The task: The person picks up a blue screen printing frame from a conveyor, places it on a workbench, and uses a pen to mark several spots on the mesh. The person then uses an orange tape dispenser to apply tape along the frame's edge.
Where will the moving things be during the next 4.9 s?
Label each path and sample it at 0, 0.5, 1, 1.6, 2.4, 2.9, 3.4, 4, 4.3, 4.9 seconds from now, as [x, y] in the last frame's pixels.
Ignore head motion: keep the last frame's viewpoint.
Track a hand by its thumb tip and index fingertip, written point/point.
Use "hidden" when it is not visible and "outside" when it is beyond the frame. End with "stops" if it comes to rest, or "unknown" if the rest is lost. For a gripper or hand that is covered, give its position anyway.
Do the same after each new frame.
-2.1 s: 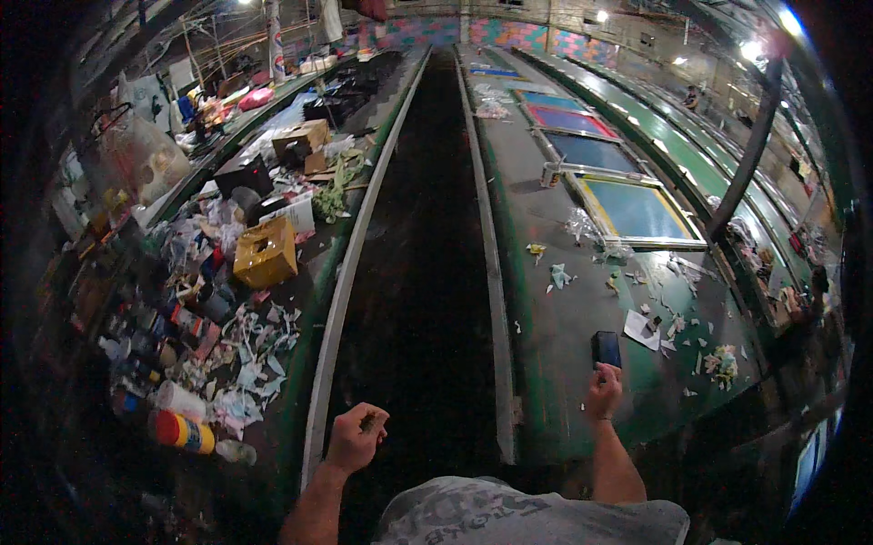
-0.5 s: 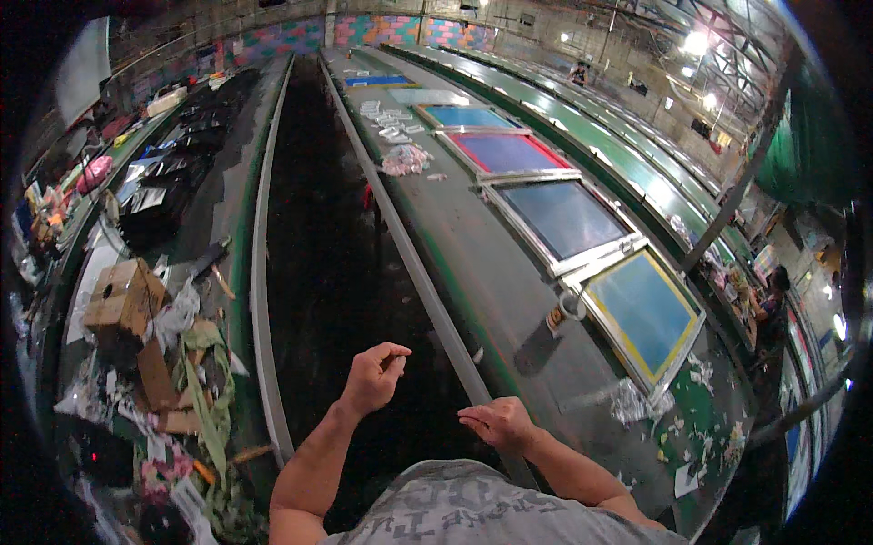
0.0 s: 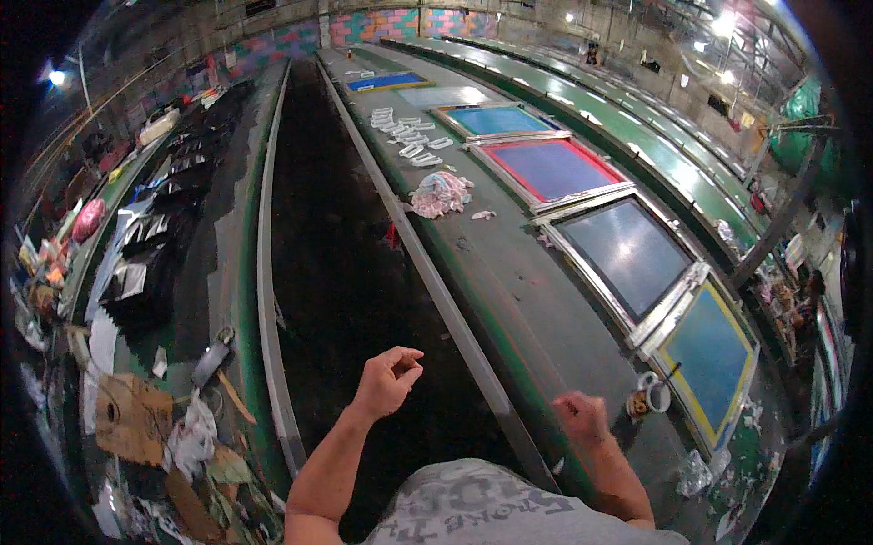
left hand: [418, 369]/[420, 359] [331, 232]/[338, 230] [326, 156]/[327, 152] [329, 105]/[331, 106] [308, 53]/[307, 52] [330, 58]/[331, 60] [359, 80]/[359, 78] [369, 83]/[369, 84] [370, 81]/[370, 84] [365, 64]/[367, 66]
right hand: [554, 403]/[558, 401] [408, 250]/[408, 245] [373, 170]/[373, 169] [362, 121]/[359, 118] [357, 105]/[354, 103] [354, 100]/[355, 101] [357, 95]/[366, 96] [366, 100]/[369, 102] [364, 91]/[369, 93] [360, 81]/[366, 82]

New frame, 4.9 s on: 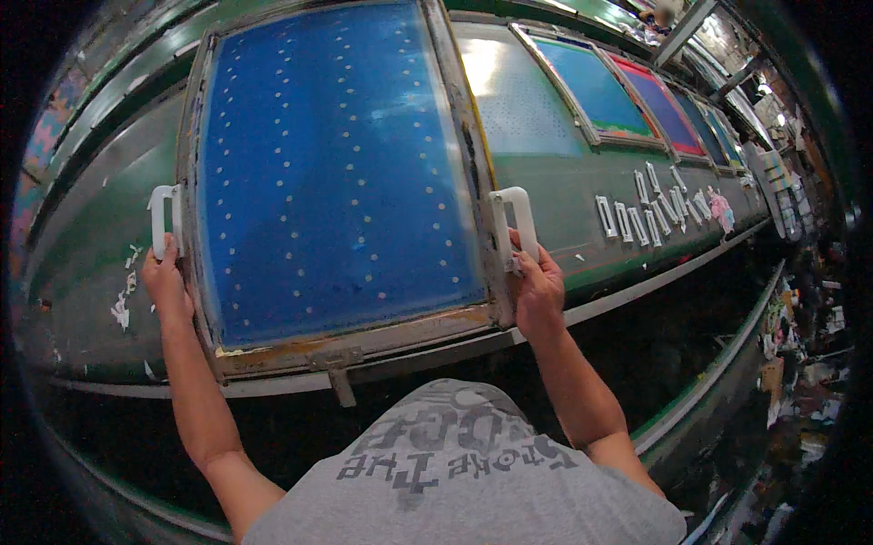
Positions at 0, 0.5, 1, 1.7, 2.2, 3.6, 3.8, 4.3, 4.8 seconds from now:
blue dotted screen printing frame with white handles: [331, 166] [525, 166] [627, 161] [763, 233] [789, 257] [765, 159] [762, 144] [768, 138] [773, 138]
left hand: [170, 233]/[174, 232] [279, 194]/[274, 196] [456, 122]/[441, 116] [718, 159]/[702, 153] [742, 187]/[741, 179] [754, 167]/[750, 152] [761, 180]/[757, 166] [774, 203]/[772, 191] [765, 173]/[762, 159]
right hand: [522, 250]/[513, 229] [634, 287]/[627, 268] [675, 306]/[674, 293] [771, 341]/[767, 329] [761, 358]/[762, 341] [755, 251]/[753, 246] [746, 235]/[743, 229] [742, 221]/[739, 212] [754, 230]/[753, 222]

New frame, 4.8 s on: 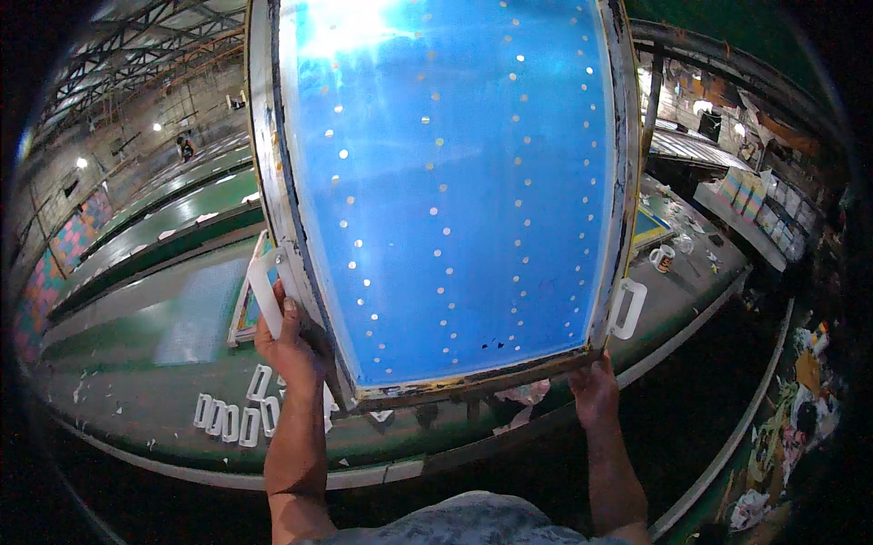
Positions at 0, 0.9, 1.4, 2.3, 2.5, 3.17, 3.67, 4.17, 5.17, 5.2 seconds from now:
blue dotted screen printing frame with white handles: [461, 180] [484, 186] [515, 182] [531, 188] [538, 187] [612, 199] [669, 188] [667, 195] [717, 199] [720, 199]
left hand: [289, 301]/[281, 281] [315, 297]/[300, 277] [363, 290]/[348, 273] [389, 341]/[363, 329] [396, 329]/[369, 312] [500, 286]/[468, 273] [595, 242]/[563, 233] [598, 233]/[572, 225] [675, 239]/[654, 232] [675, 240]/[653, 233]
right hand: [595, 364]/[597, 347] [605, 347]/[605, 331] [626, 345]/[628, 331] [660, 302]/[647, 287] [664, 308]/[654, 290] [710, 287]/[698, 272] [732, 271]/[722, 256] [739, 266]/[729, 255] [753, 217]/[744, 204] [756, 216]/[747, 203]

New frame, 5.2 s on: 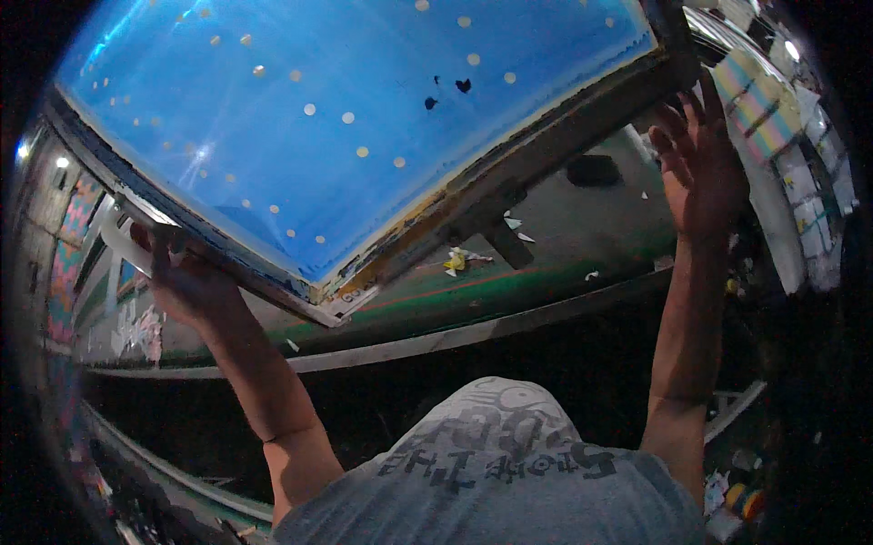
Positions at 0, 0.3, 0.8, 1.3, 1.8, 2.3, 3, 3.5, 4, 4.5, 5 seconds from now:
blue dotted screen printing frame with white handles: [293, 59] [254, 54] [264, 4] [289, 9] [190, 5] hidden hidden hidden hidden hidden outside
left hand: [157, 232]/[148, 220] [150, 231]/[141, 220] [150, 227]/[141, 211] [106, 221]/[108, 202] [132, 241]/[135, 214] [94, 203]/[96, 183] [95, 103]/[105, 80] [129, 40]/[150, 17] outside outside outside
right hand: [711, 120]/[694, 74] [769, 123]/[750, 50] [711, 75]/[711, 12] [656, 68]/[645, 22] [711, 32]/outside unknown

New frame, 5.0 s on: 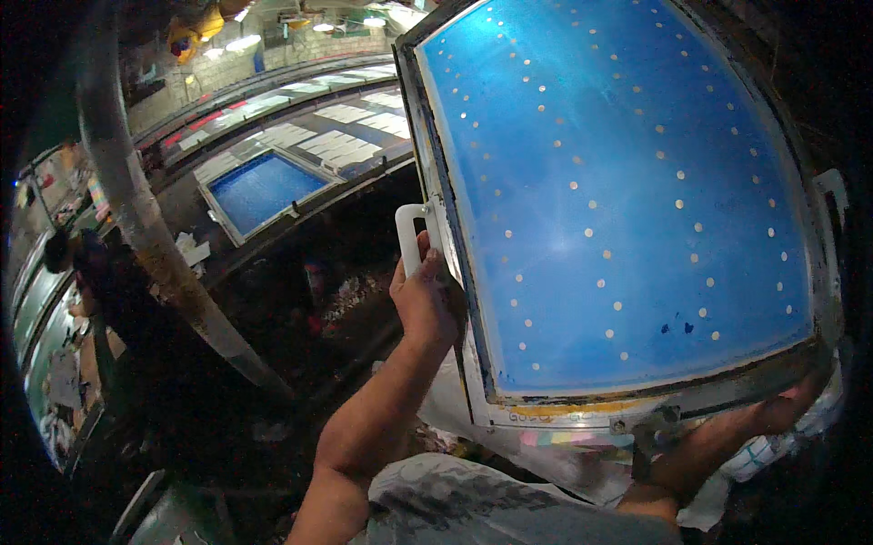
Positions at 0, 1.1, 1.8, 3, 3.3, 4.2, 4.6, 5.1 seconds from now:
blue dotted screen printing frame with white handles: [628, 184] [429, 152] [408, 111] [465, 107] [466, 106] [487, 96] [490, 96] [496, 85]
left hand: [439, 252]/[434, 235] [347, 196]/[349, 189] [330, 137]/[326, 133] [410, 116]/[405, 114] [417, 112]/[412, 110] [426, 117]/[421, 117] [445, 115]/[438, 109] [443, 103]/[441, 95]
right hand: [790, 390]/[815, 367] [605, 196]/[632, 190] [507, 191]/[498, 194] [530, 188]/[519, 185] [530, 192]/[519, 190] [541, 119]/[541, 118] [537, 114]/[534, 113] [544, 100]/[541, 98]

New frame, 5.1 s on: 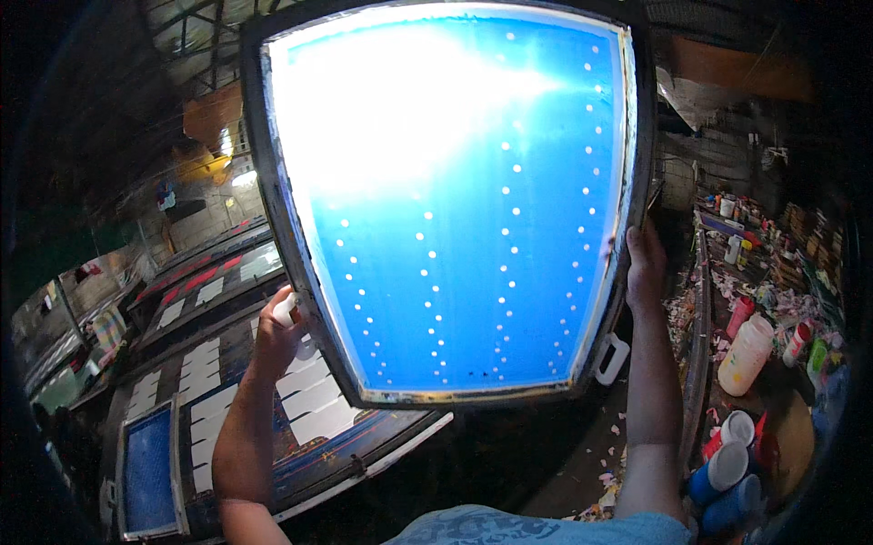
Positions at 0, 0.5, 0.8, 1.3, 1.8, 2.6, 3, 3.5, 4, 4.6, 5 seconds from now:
blue dotted screen printing frame with white handles: [457, 218] [444, 202] [418, 211] [404, 227] [405, 259] [399, 361] [399, 361] [402, 360] [393, 373] [402, 381] hidden
left hand: [312, 313]/[308, 289] [321, 296]/[311, 282] [313, 307]/[305, 297] [309, 322]/[298, 307] [298, 322]/[285, 312] unknown
right hand: [632, 226]/[622, 217] [597, 233]/[598, 203] [574, 237]/[574, 210] [562, 232]/[559, 210] [541, 245]/[542, 230] [503, 316]/[505, 299] [510, 323]/[511, 306] [503, 323]/[505, 304] [477, 333]/[477, 313] [514, 322]/[508, 305] [528, 422]/[493, 425]

